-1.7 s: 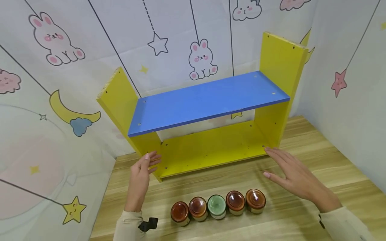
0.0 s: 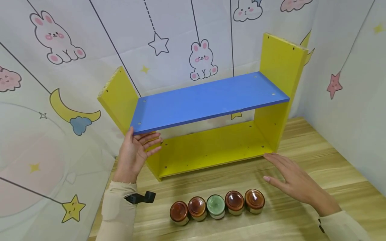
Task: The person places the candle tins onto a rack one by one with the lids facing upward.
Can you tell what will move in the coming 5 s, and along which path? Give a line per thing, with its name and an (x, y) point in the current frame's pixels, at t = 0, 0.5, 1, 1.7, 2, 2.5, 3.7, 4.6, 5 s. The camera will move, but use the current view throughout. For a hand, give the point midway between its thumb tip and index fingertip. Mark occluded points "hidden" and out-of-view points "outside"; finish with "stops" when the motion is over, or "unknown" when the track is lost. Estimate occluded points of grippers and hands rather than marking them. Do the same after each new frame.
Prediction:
right hand: (259, 166) (260, 167) (260, 168) (259, 169) (259, 172) (257, 179) (251, 194) (249, 196) (249, 197)

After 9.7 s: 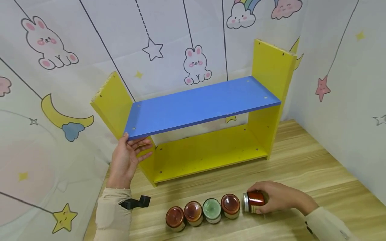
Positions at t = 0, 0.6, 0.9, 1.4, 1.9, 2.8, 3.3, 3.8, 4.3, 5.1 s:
amber candle jar with silver lid: (255, 202) (253, 202) (254, 201) (254, 201) (253, 199) (247, 200) stops

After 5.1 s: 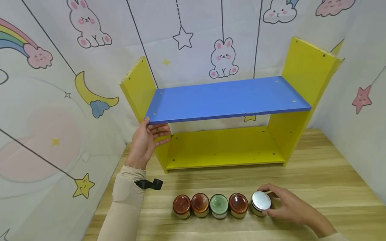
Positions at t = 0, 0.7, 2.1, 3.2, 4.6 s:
amber candle jar with silver lid: (261, 204) (261, 203) (261, 202) (264, 183) (267, 162)
right hand: (254, 200) (255, 200) (255, 197) (259, 178) (263, 158)

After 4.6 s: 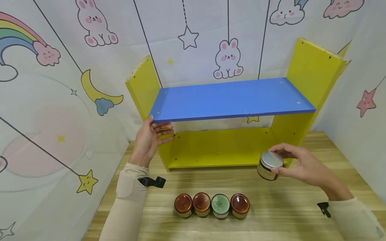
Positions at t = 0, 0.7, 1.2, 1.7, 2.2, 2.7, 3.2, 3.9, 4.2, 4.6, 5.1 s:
amber candle jar with silver lid: (270, 165) (274, 151) (276, 140) (278, 130) (280, 123) (280, 119) (280, 115) (281, 112) (282, 108) (282, 105) (282, 102)
right hand: (266, 160) (270, 146) (273, 135) (275, 125) (277, 117) (277, 113) (277, 109) (277, 104) (279, 101) (279, 98) (278, 96)

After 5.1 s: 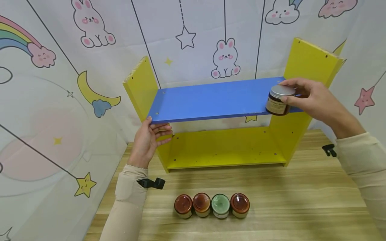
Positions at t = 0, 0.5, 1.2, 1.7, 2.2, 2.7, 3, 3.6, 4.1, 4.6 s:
amber candle jar with silver lid: (280, 100) (279, 97) (279, 95) (280, 92) (280, 90) (279, 87) (279, 86) stops
right hand: (276, 94) (274, 90) (272, 85) (272, 83) (271, 82) (270, 81) (270, 80) (270, 77) (272, 73) (278, 77)

